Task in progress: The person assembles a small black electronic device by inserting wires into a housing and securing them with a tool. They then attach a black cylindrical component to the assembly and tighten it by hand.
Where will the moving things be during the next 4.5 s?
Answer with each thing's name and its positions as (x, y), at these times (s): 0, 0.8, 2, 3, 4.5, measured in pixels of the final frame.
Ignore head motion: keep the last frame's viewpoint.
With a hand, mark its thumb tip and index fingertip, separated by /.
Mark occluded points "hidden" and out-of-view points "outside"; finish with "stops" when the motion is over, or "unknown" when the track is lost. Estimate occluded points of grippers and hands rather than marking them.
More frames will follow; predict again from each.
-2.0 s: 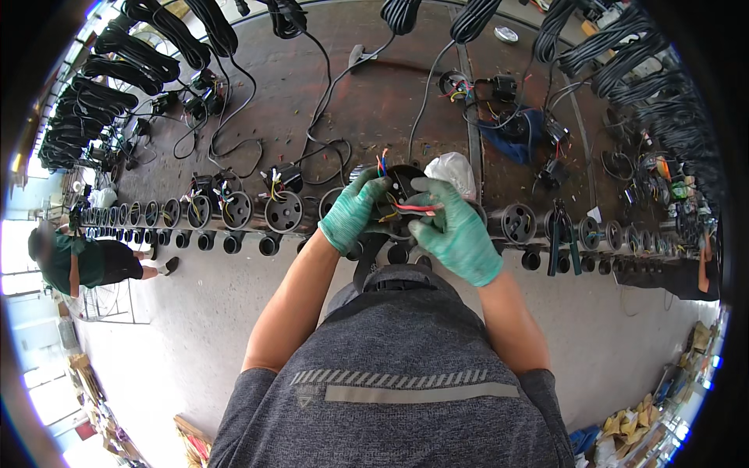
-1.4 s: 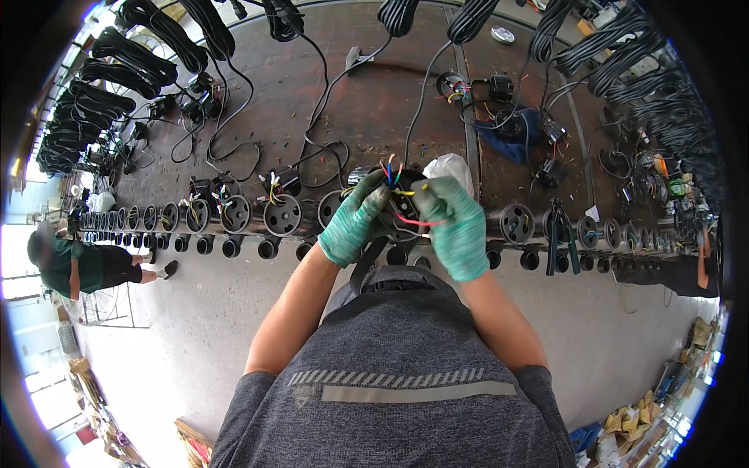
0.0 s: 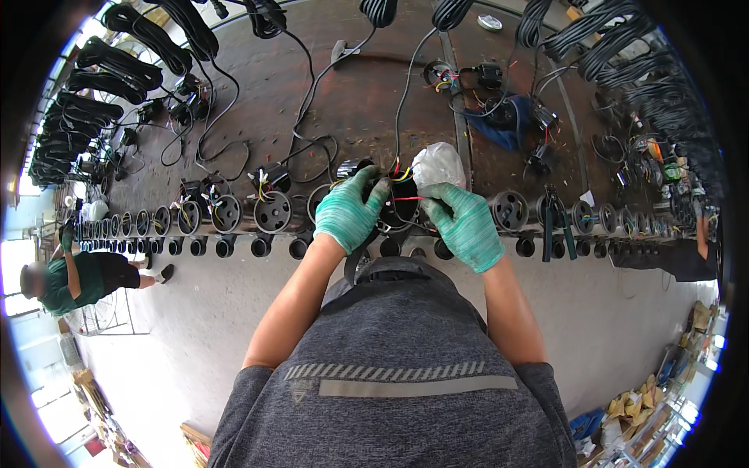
left hand: (382, 183)/(375, 173) (384, 188)/(381, 180) (400, 208)/(407, 193) (398, 205)/(402, 192) (401, 211)/(406, 200)
right hand: (429, 205)/(422, 196) (405, 179)/(399, 159) (414, 203)/(415, 199) (423, 251)/(412, 234) (425, 212)/(417, 198)

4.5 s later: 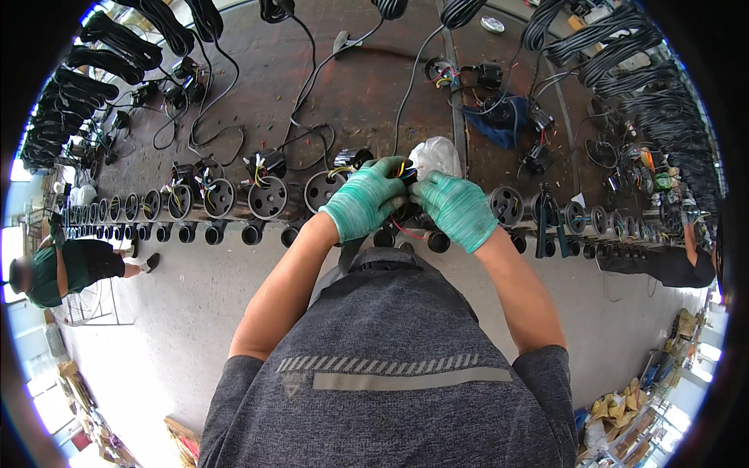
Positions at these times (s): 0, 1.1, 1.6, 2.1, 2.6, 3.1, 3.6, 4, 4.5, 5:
right hand: (423, 203)/(416, 189) (423, 198)/(417, 184) (414, 204)/(410, 206) (416, 205)/(418, 201) (419, 209)/(409, 192) (447, 154)/(438, 144) (424, 178)/(428, 178) (440, 148)/(441, 141) (420, 193)/(416, 185) (414, 199)/(415, 185)

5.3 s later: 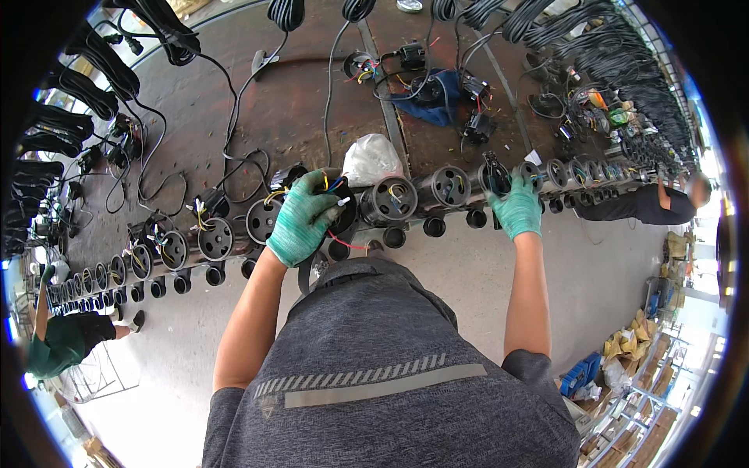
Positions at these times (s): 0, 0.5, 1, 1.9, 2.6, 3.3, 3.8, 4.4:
green-handled crimping pliers: (500, 184) (406, 222) (365, 220) (418, 179) (452, 183) stops
small white wire connector: (343, 201) (345, 203) (345, 202) (340, 204) (323, 214) (323, 212) hidden hidden
left hand: (333, 215)/(337, 198) (335, 216)/(338, 199) (336, 217)/(341, 201) (336, 217)/(338, 203) (309, 203)/(309, 167) (313, 200)/(316, 175) (317, 209)/(335, 199) (331, 210)/(336, 195)
right hand: (489, 192)/(514, 164) (409, 248)/(408, 198) (378, 247)/(371, 202) (421, 204)/(421, 146) (359, 200)/(360, 163) (348, 194)/(340, 182) (347, 211)/(345, 203) (358, 198)/(361, 187)

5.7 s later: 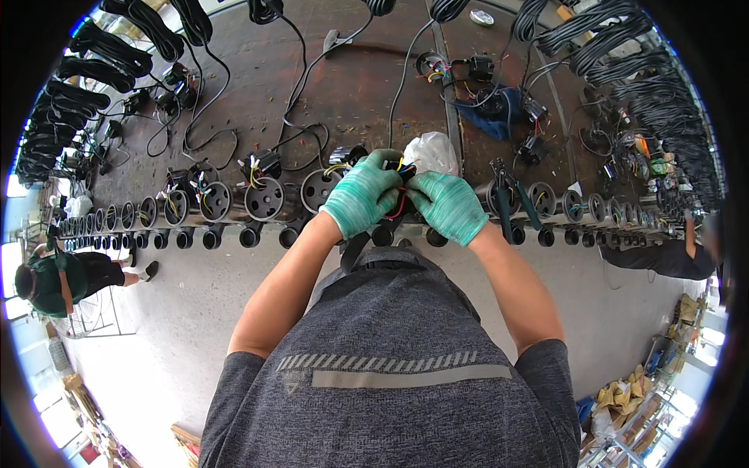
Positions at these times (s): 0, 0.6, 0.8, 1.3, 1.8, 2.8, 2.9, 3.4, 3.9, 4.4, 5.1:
small white wire connector: hidden hidden hidden hidden hidden hidden hidden hidden (424, 186) (403, 184) (407, 189)
right hand: (411, 193)/(414, 189) (414, 187)/(405, 196) (420, 187)/(415, 178) (417, 189)/(412, 197) (413, 189)/(408, 200) (445, 155)/(442, 153) (421, 173)/(420, 173) (439, 150)/(435, 145) (428, 192)/(423, 178) (405, 191)/(403, 179) (487, 232)/(506, 189)

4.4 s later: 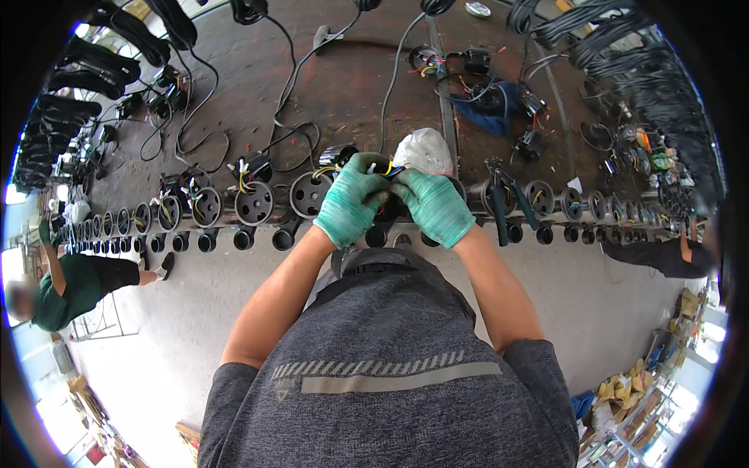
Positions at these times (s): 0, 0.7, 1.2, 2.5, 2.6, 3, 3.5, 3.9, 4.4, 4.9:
black motor cap with coloured wires: (390, 192) (388, 196) (387, 193) (387, 191) (387, 192) (387, 192) (388, 192) (381, 190) (380, 191) (359, 129)
green-handled crimping pliers: (503, 195) (490, 202) (412, 217) (405, 209) (404, 209) (402, 206) (499, 179) (500, 193) stops
small white wire connector: (392, 185) (395, 190) (394, 191) hidden hidden hidden (384, 191) (375, 189) (361, 187) hidden
left hand: (383, 198)/(388, 186) (381, 200)/(389, 188) (379, 200)/(387, 188) (381, 202)/(388, 188) (381, 203)/(389, 188) (379, 198)/(387, 186) (383, 205)/(387, 186) (376, 201)/(374, 186) (366, 199)/(366, 193) (357, 146)/(358, 127)
right hand: (393, 193)/(392, 180) (481, 231)/(500, 187) (411, 253)/(422, 203) (402, 246)/(415, 201) (403, 245)/(415, 200) (404, 238)/(415, 200) (488, 194)/(506, 155) (450, 182)/(457, 152) (408, 167)/(407, 166) (355, 144)/(353, 133)

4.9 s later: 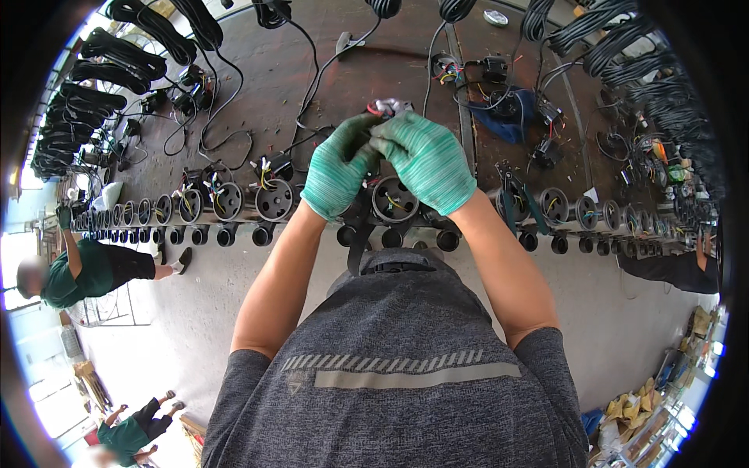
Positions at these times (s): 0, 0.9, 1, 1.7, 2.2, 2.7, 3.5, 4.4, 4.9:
black motor cap with coloured wires: (380, 131) (363, 137) (365, 138) (380, 151) (397, 154) (425, 162) (431, 165) stops
left hand: (378, 147)/(380, 129) (367, 168)/(374, 158) (373, 170)/(378, 161) (397, 194)/(402, 184) (406, 204)/(409, 194) (408, 205)/(415, 196) (417, 212)/(421, 199) stops
right hand: (376, 145)/(375, 134) (411, 196)/(416, 185) (401, 212)/(410, 200) (422, 219)/(425, 211) (429, 216)/(420, 205) (429, 211)/(427, 204) (425, 207)/(428, 207) (428, 208)/(422, 213) (423, 212)/(429, 205)

